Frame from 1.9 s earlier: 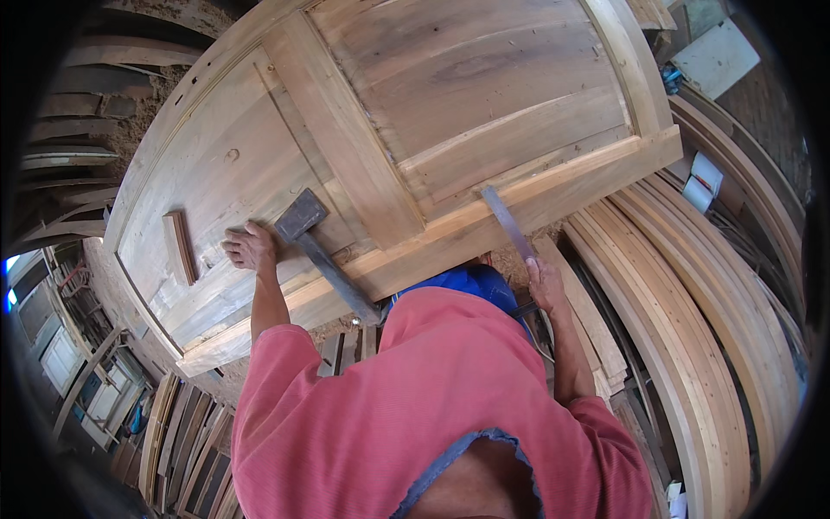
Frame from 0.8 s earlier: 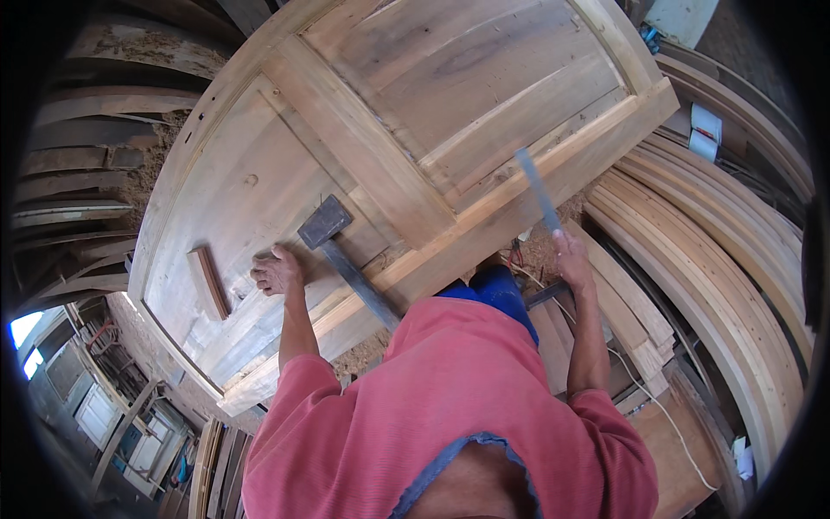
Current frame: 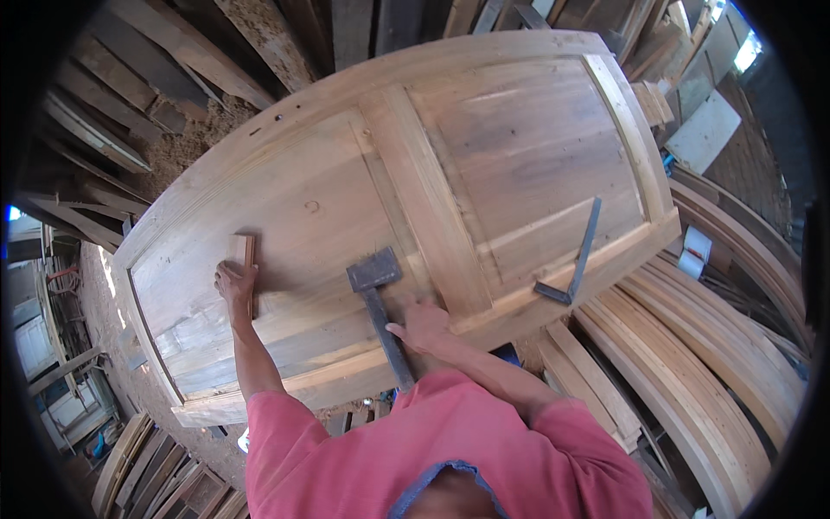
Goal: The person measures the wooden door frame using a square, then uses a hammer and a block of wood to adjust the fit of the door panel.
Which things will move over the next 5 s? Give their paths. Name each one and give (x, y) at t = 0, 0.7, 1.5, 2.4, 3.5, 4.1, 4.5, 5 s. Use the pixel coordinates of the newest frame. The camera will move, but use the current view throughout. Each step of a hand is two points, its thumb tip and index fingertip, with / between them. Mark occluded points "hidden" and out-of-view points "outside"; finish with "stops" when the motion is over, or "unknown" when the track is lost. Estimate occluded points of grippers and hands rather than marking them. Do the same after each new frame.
dark square-headed hammer: (381, 311) (458, 314) (581, 368) (551, 404) (546, 402) (549, 403) stops
short wooden block: (244, 270) (421, 178) (546, 314) (541, 315) stops
left hand: (254, 268)/(222, 261) (414, 209)/(382, 164) (526, 330)/(559, 323) (526, 331)/(557, 323) (523, 337)/(552, 328) (533, 335)/(554, 326) (535, 334)/(555, 325) (541, 330)/(556, 324)
right hand: (396, 323)/(416, 301) (453, 334)/(461, 321) (577, 361)/(573, 355) (559, 395)/(551, 397) (551, 393)/(542, 394) (557, 389)/(549, 391) stops

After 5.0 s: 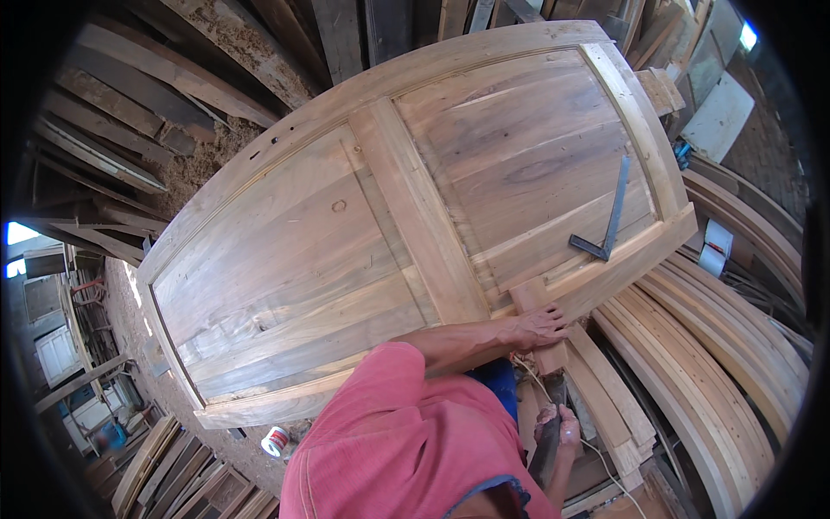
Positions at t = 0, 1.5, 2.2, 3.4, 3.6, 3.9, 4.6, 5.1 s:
dark square-headed hammer: (552, 418) (604, 363) (642, 268) (655, 264) (655, 260) (652, 260) stops
short wooden block: (539, 326) (360, 289) stops
left hand: (545, 340)/(560, 333) (506, 238)/(479, 208) (486, 234)/(471, 212) (490, 182)/(459, 161) (484, 184)/(453, 162) (479, 184)/(451, 160) (464, 177)/(439, 156) (564, 256)/(560, 221)
right hand: (563, 404)/(555, 407) (608, 343)/(595, 350) (636, 262)/(637, 263) (650, 255)/(650, 262) (648, 256)/(650, 264) (644, 252)/(648, 262) (635, 249)/(644, 261) (633, 246)/(642, 256)

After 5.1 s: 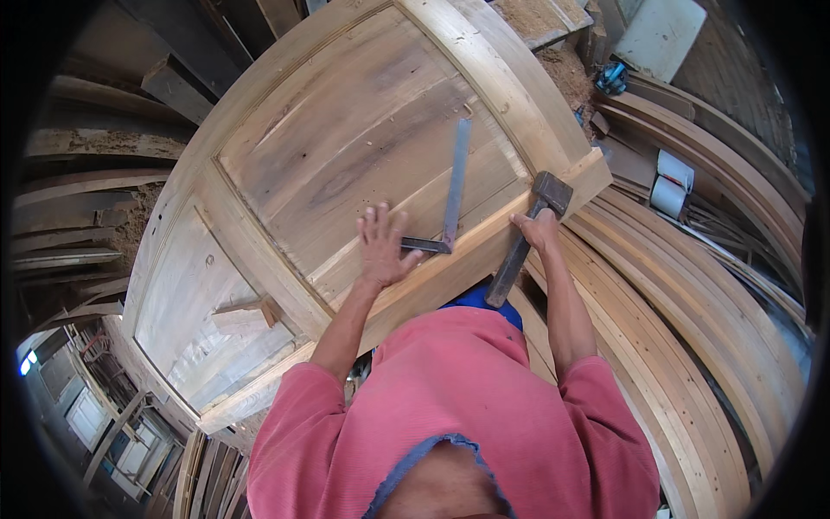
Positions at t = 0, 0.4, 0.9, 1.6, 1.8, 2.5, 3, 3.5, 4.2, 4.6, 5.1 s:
metal try square: (454, 197) (441, 197) (468, 227) (429, 306) (425, 306) (405, 322) (386, 332) (388, 328) (383, 253) (284, 187) (264, 168)
left hand: (411, 250)/(396, 215) (454, 262)/(447, 247) (473, 314)/(467, 297) unknown
right hand: (513, 215)/(531, 223) (517, 207)/(534, 221) (471, 236)/(469, 242) (444, 314)/(450, 318) (439, 311)/(446, 317) (422, 327)/(429, 333) (402, 338)/(409, 344) (405, 335)/(412, 342) (402, 263)/(411, 257) (303, 196)/(312, 195) (282, 176)/(293, 179)

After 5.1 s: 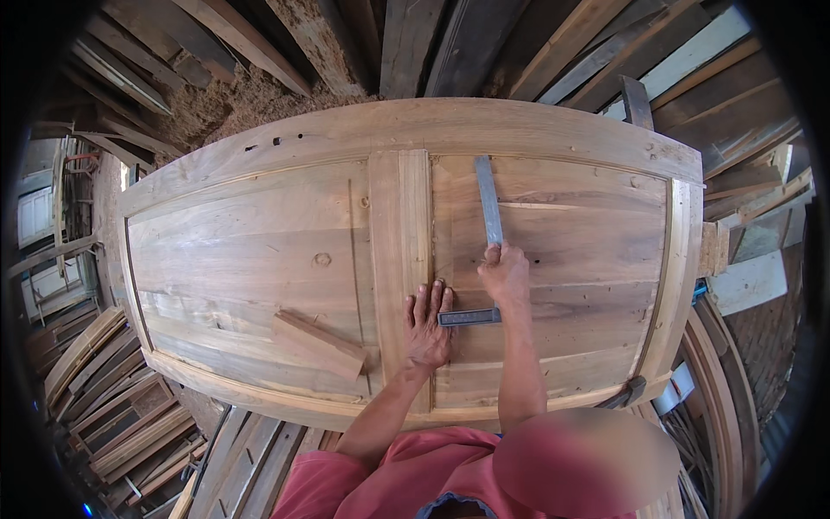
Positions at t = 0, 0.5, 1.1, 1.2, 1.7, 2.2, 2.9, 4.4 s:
metal try square: (494, 234) (492, 231) (493, 231) (516, 248) (549, 315) stops
dark square-headed hammer: (622, 396) (622, 396) (622, 396) (622, 396) (622, 396) (607, 399) (612, 406) (710, 311)
short wooden block: (320, 344) (320, 344) (320, 344) (320, 344) (320, 344) (325, 340) (608, 337) (688, 291)
left hand: (453, 324)/(446, 289) (454, 325)/(448, 291) (453, 323)/(447, 292) (452, 320)/(445, 289) (456, 306)/(448, 276) (348, 350)/(354, 314) (588, 345)/(607, 296) (684, 300)/(697, 265)
right hand: (491, 247)/(493, 255) (489, 248)/(490, 258) (493, 248)/(491, 260) (506, 262)/(506, 274) (538, 336)/(557, 323) (581, 405)/(599, 408) (616, 386)/(614, 388) (708, 309)/(707, 305)

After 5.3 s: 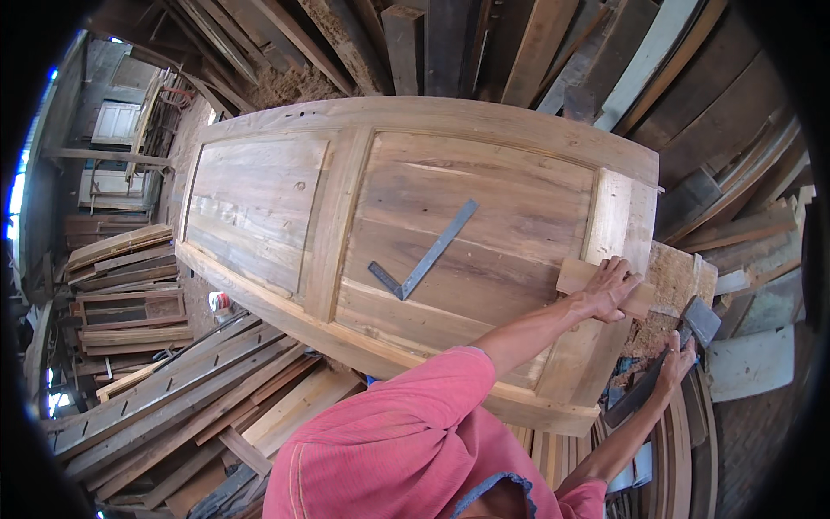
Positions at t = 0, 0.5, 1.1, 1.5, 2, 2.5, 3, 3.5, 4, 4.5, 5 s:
dark square-headed hammer: (674, 348) (623, 370) (571, 379) (526, 396) (485, 395) (431, 421) (373, 419) (346, 431) (308, 417) stops
short wooden block: (606, 288) (603, 286) (315, 244) (286, 247) (286, 247) (286, 247) (298, 259) (356, 362) stops
left hand: (618, 316)/(637, 276) (620, 312)/(637, 269) (340, 245)/(324, 217) (360, 274)/(350, 242) (362, 317)/(363, 278) (350, 283)/(352, 247) (315, 273)/(320, 242) (358, 371)/(373, 389) stops
right hand: (671, 331)/(671, 333) (625, 352)/(622, 354) (582, 350)/(583, 354) (545, 365)/(544, 381) (505, 367)/(504, 379) (459, 403)/(458, 406) (410, 411)/(403, 411) (381, 431)/(374, 429) (345, 417)/(338, 413) (339, 413)/(332, 410) (338, 415)/(330, 413)

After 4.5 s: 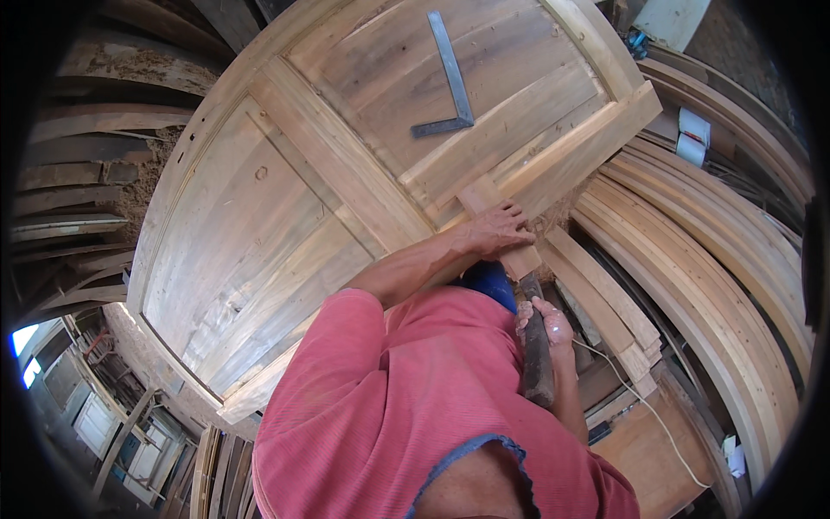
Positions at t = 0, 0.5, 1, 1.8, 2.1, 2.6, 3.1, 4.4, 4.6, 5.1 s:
dark square-headed hammer: (536, 327) (538, 327) (543, 327) (599, 166) (576, 83) (576, 85) (579, 84) (570, 78) (572, 80) (553, 85)
short wooden block: (499, 227) (498, 227) (494, 233) (298, 232) stops
left hand: (499, 245)/(531, 240) (498, 246)/(530, 240) (493, 252)/(523, 242) (441, 111)/(402, 71) (411, 55)/(373, 35) (405, 12)/outside outside (416, 155)/(383, 145) (441, 176)/(409, 162) (453, 189)/(408, 168)
right hand: (539, 296)/(532, 303) (541, 299)/(535, 307) (543, 294)/(536, 302) (591, 143)/(589, 150) (565, 81)/(570, 85) (564, 86)/(566, 91) (570, 90)/(569, 87) (553, 63)/(557, 70) (554, 79)/(561, 71) (545, 120)/(564, 101)

